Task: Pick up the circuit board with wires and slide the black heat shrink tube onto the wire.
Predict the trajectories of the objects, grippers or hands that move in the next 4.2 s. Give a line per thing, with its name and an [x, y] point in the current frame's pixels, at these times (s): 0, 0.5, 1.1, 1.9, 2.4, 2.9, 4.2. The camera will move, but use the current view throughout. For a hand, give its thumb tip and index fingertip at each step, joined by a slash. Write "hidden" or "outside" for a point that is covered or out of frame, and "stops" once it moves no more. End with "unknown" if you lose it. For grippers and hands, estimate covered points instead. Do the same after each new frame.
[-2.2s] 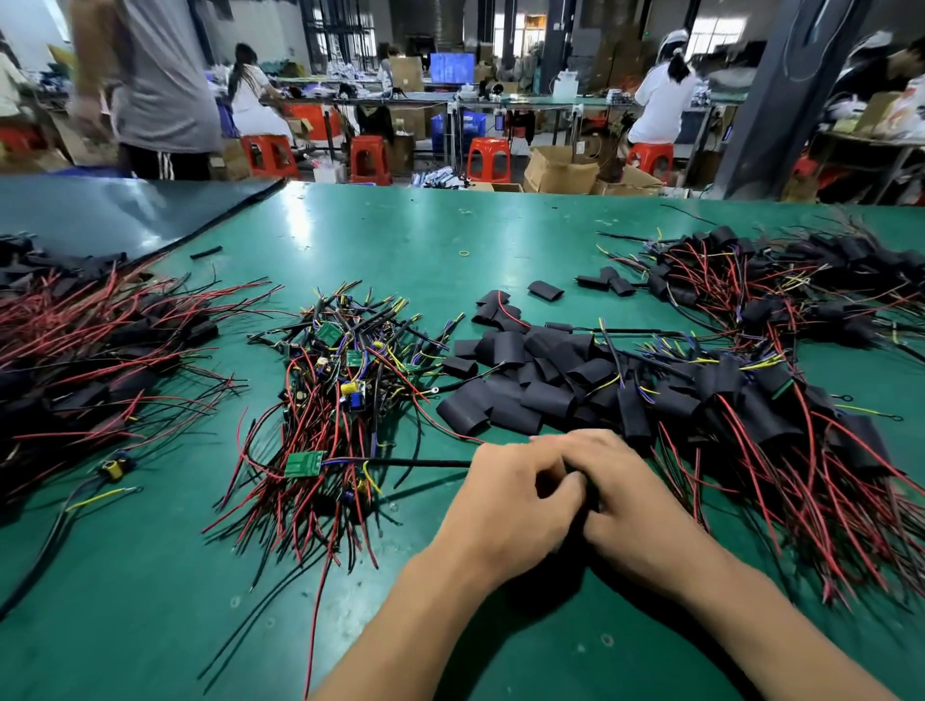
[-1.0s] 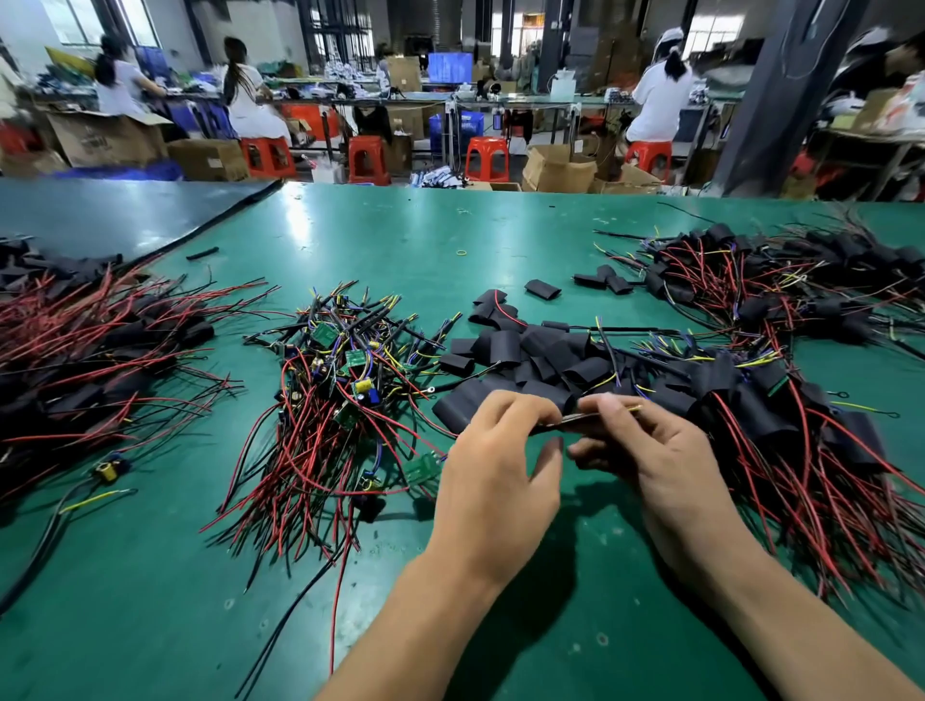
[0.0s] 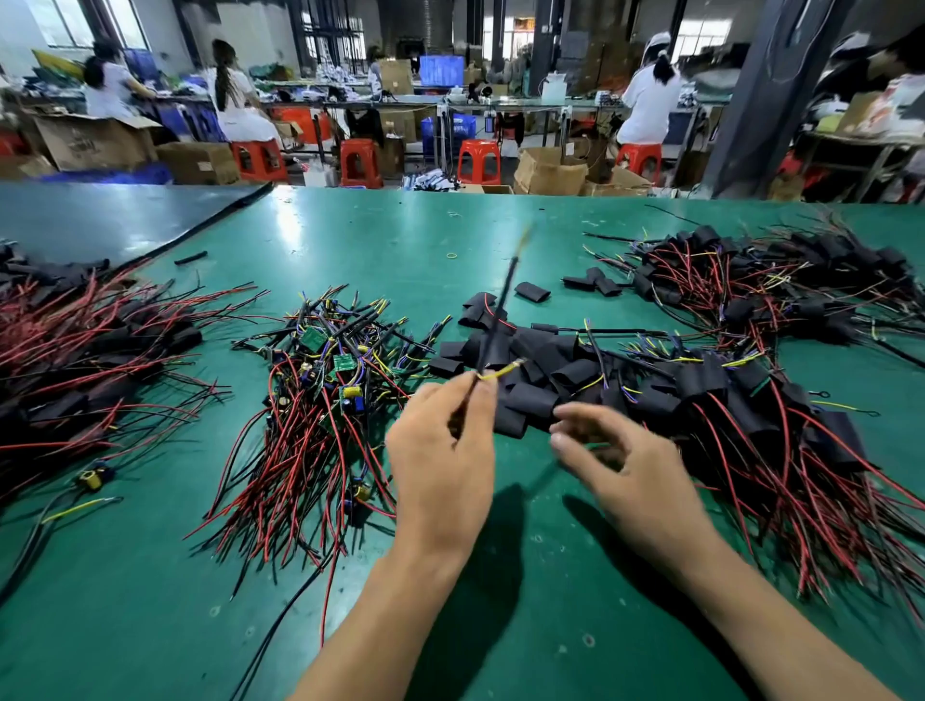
small green circuit board with wires: [465, 405] [440, 385] [467, 401] [429, 393] [430, 386] [442, 394] [506, 411]
black heat shrink tube: [532, 400] [532, 400] [525, 447] [591, 423] [587, 411] [590, 410] [618, 389]
left hand: [484, 378]/[502, 389] [459, 375]/[433, 351] [465, 396]/[470, 386] [433, 379]/[425, 368] [437, 376]/[434, 363] [444, 385]/[446, 372] [513, 403]/[513, 397]
right hand: [549, 442]/[553, 418] [531, 460]/[530, 408] [525, 475]/[539, 458] [578, 435]/[585, 411] [574, 429]/[590, 400] [586, 423]/[593, 391] [619, 398]/[621, 371]

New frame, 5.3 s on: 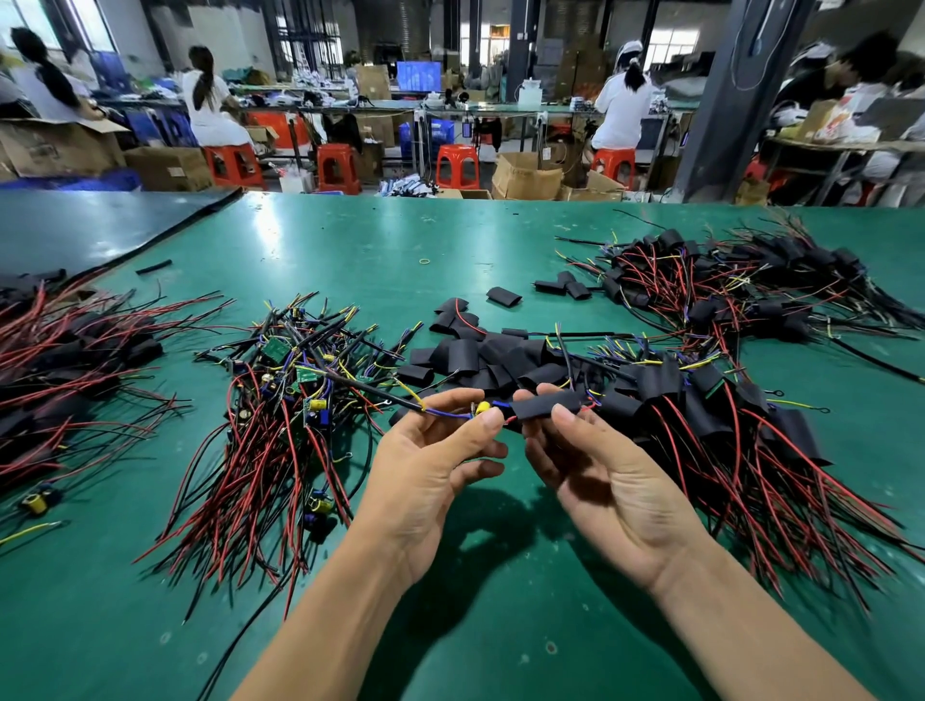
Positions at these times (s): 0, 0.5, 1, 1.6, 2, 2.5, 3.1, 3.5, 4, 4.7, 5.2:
black heat shrink tube: [545, 405] [537, 407] [539, 408] [532, 413] [527, 416] [529, 415] [535, 414] [525, 419] [535, 401] [541, 407] [540, 416]
left hand: [498, 422]/[485, 398] [488, 418]/[482, 394] [497, 431]/[492, 410] [490, 429]/[499, 408] [493, 429]/[494, 410] [497, 426]/[494, 410] [502, 424]/[502, 412] [495, 423]/[490, 416] [501, 426]/[499, 400] [513, 423]/[501, 398] [512, 427]/[500, 409]
right hand: [554, 420]/[541, 390] [539, 428]/[540, 398] [544, 425]/[539, 401] [540, 429]/[533, 400] [533, 436]/[521, 409] [536, 427]/[534, 411] [529, 427]/[515, 413] [519, 442]/[510, 403] [560, 406]/[530, 399] [557, 408]/[509, 415] [560, 401]/[524, 417]

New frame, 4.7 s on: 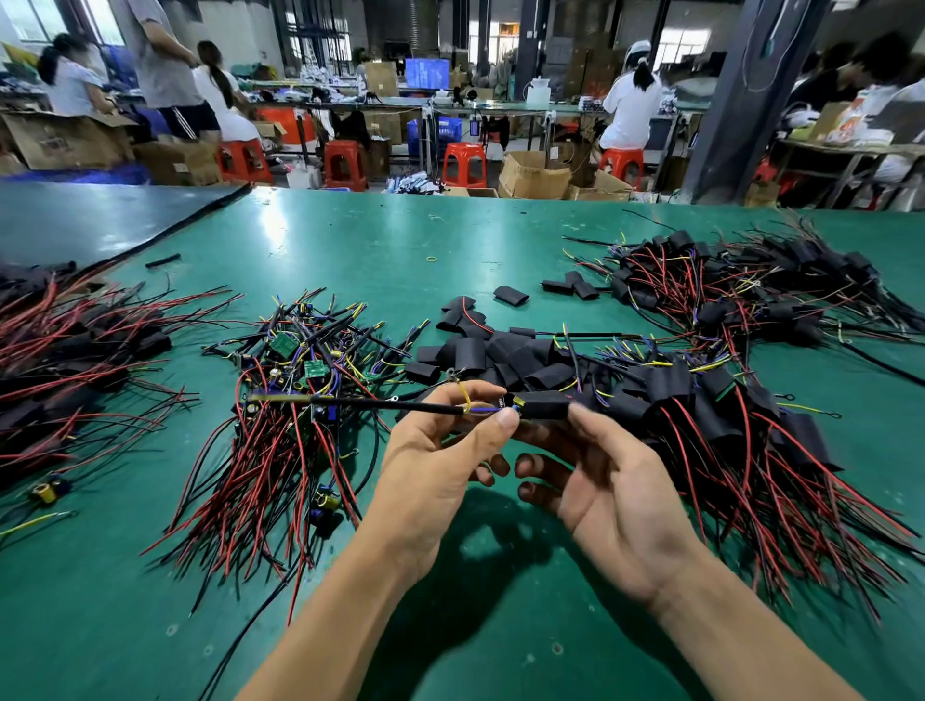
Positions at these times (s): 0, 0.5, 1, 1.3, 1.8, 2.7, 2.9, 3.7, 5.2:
small green circuit board with wires: [513, 405] [515, 412] [501, 409] [495, 403] [501, 404] [509, 410] [510, 411] [530, 421] [521, 424]
black heat shrink tube: [549, 406] [548, 415] [532, 415] [528, 410] [537, 410] [538, 414] [538, 417] [547, 429] [549, 434]
left hand: [521, 421]/[510, 397] [521, 426]/[508, 408] [505, 420]/[494, 403] [497, 414]/[499, 399] [498, 413]/[507, 398] [514, 424]/[505, 402] [512, 418]/[506, 400] [531, 432]/[529, 412] [523, 439]/[518, 416]
right hand: [565, 407]/[517, 414] [569, 401]/[532, 416] [560, 405]/[514, 418] [560, 407]/[516, 409] [570, 390]/[511, 399] [546, 424]/[522, 419] [545, 422]/[518, 422] [548, 413]/[497, 426] [551, 422]/[519, 422]

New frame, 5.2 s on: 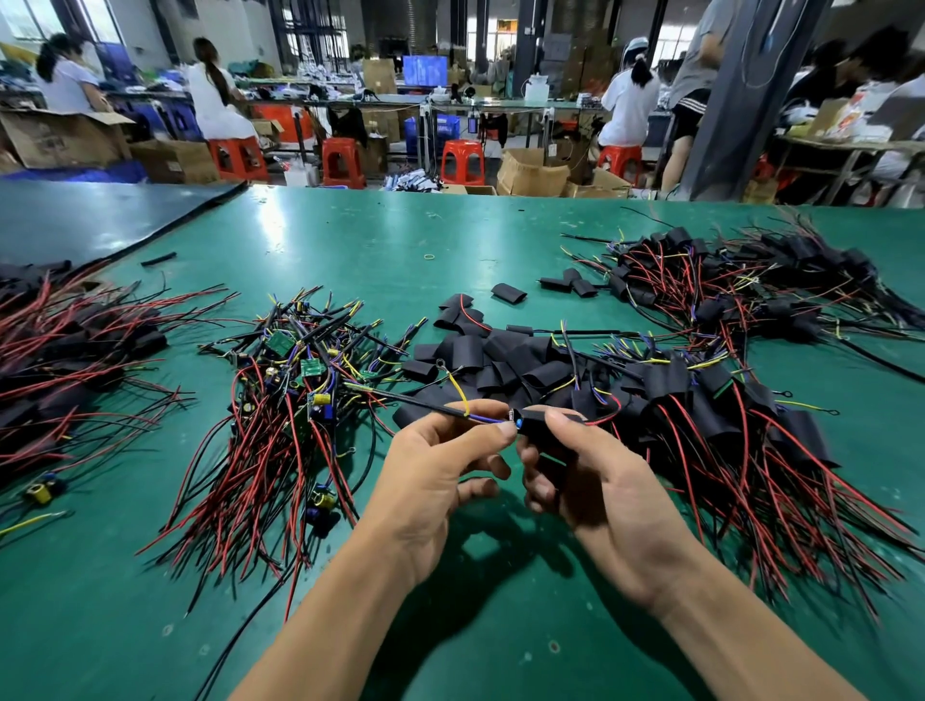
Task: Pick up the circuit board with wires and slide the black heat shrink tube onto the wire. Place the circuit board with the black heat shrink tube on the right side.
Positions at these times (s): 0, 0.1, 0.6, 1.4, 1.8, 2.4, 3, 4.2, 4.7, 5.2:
small green circuit board with wires: [517, 422] [521, 422] [518, 417] [515, 413] [522, 417] [513, 432] [614, 342] hidden hidden hidden
black heat shrink tube: [545, 432] [548, 432] [550, 418] [538, 420] [551, 422] [545, 434] [623, 358] [666, 366] stops
small green circuit board with wires: [322, 405] [322, 405] [322, 405] [322, 405] [322, 405] [322, 405] [322, 405] [310, 416] [366, 411] [408, 434]
left hand: [519, 437]/[514, 414] [520, 436]/[515, 416] [513, 427]/[513, 411] [502, 421]/[511, 409] [516, 425]/[518, 422] [520, 444]/[510, 439] [499, 421]/[505, 413] [355, 409]/[313, 379] [398, 425]/[395, 412] [431, 440]/[412, 432]
right hand: [547, 420]/[515, 420] [548, 418]/[516, 415] [542, 417]/[516, 415] [536, 413]/[496, 419] [539, 422]/[535, 428] [561, 403]/[503, 419] [619, 375]/[595, 363] [534, 432]/[520, 448] [538, 432]/[529, 449] [544, 437]/[541, 446]

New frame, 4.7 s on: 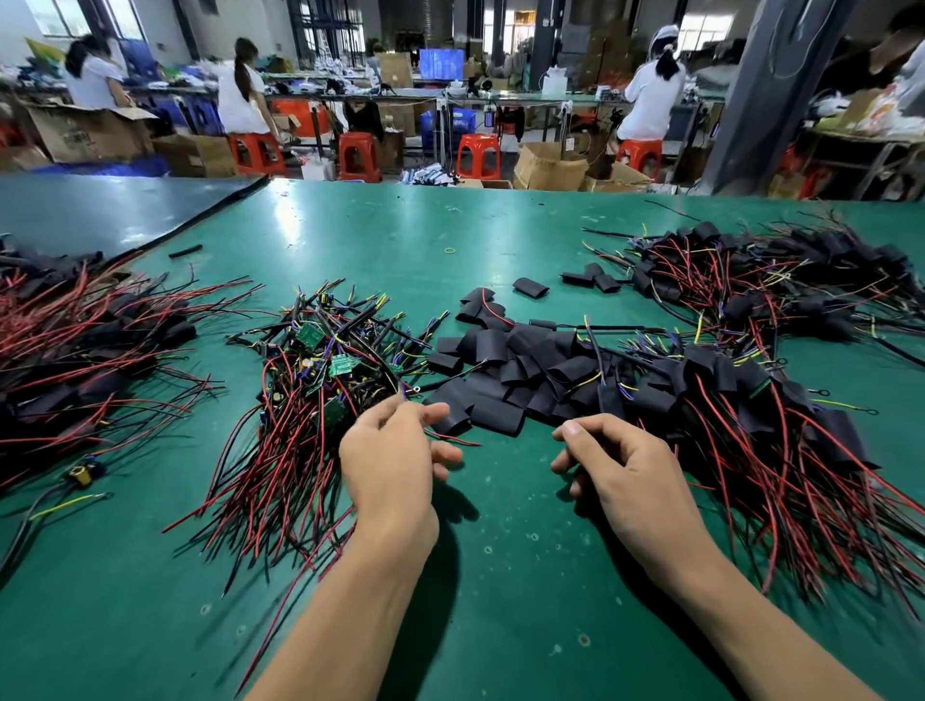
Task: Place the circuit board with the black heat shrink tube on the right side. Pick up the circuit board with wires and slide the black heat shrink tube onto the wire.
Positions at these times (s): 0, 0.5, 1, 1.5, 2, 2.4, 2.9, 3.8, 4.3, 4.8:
small green circuit board with wires: [396, 400] [437, 424] [471, 389] [488, 397] [522, 392] [512, 397] [428, 379] stops
black heat shrink tube: [497, 415] [497, 415] [497, 415] hidden hidden hidden [594, 407] [598, 396] stops
left hand: [425, 416]/[421, 403] [456, 432]/[438, 423] [476, 405]/[446, 385] [509, 425]/[511, 379] [524, 395]/[533, 384] [513, 385]/[513, 384] [415, 368]/[416, 380] [405, 358]/[405, 377] [408, 358]/[410, 374] [414, 357]/[414, 371]
right hand: [565, 425]/[556, 442] [571, 431]/[567, 440] [538, 466]/[529, 447] [499, 482]/[494, 422] [490, 479]/[480, 442] [516, 456]/[506, 435] [568, 407]/[580, 391] [607, 375]/[606, 407] [616, 370]/[600, 400] [613, 367]/[596, 401]

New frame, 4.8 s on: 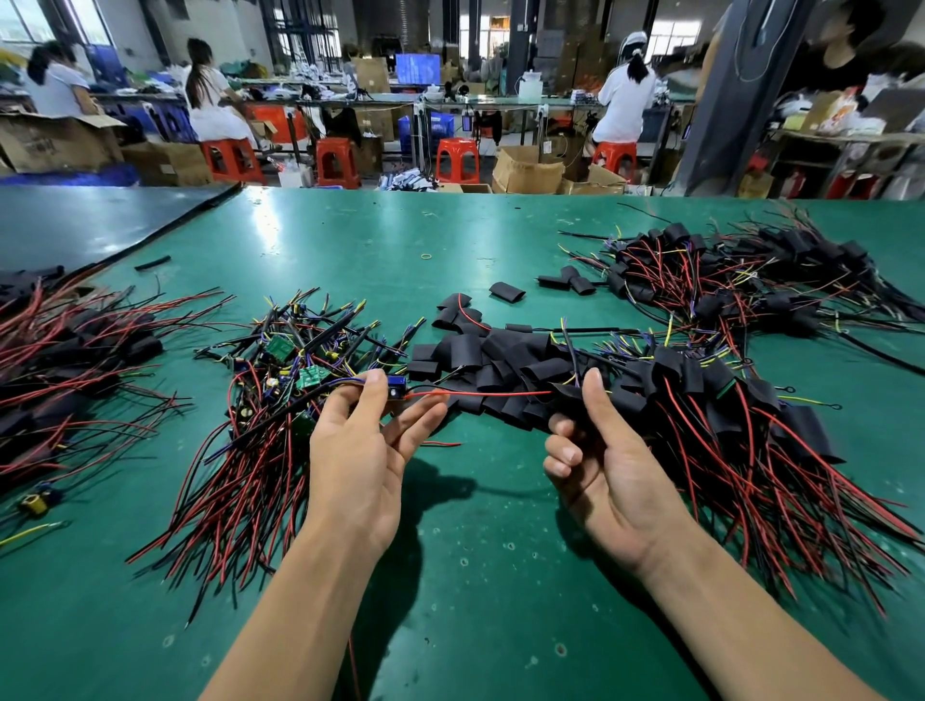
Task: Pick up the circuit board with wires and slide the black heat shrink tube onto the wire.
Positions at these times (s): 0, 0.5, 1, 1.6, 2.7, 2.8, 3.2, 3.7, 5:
small green circuit board with wires: [392, 386] [469, 399] [482, 406] [504, 404] [506, 410] [505, 412] [492, 411] [497, 417] [471, 425]
black heat shrink tube: [572, 400] [575, 389] [571, 396] [554, 405] [538, 410] [537, 413] [527, 411] [536, 416] [503, 431]
left hand: [384, 369]/[385, 383] [459, 388]/[464, 401] [473, 394]/[479, 413] [495, 403]/[505, 412] [506, 407]/[510, 411] [505, 408]/[515, 407] [491, 405]/[499, 398] [500, 420]/[512, 413] [471, 415]/[480, 415]
right hand: [583, 373]/[569, 407] [581, 379]/[563, 382] [571, 382]/[566, 393] [551, 391]/[534, 396] [527, 404]/[501, 399] [522, 409]/[495, 400] [555, 388]/[506, 396] [556, 384]/[512, 396] [508, 419]/[477, 432]

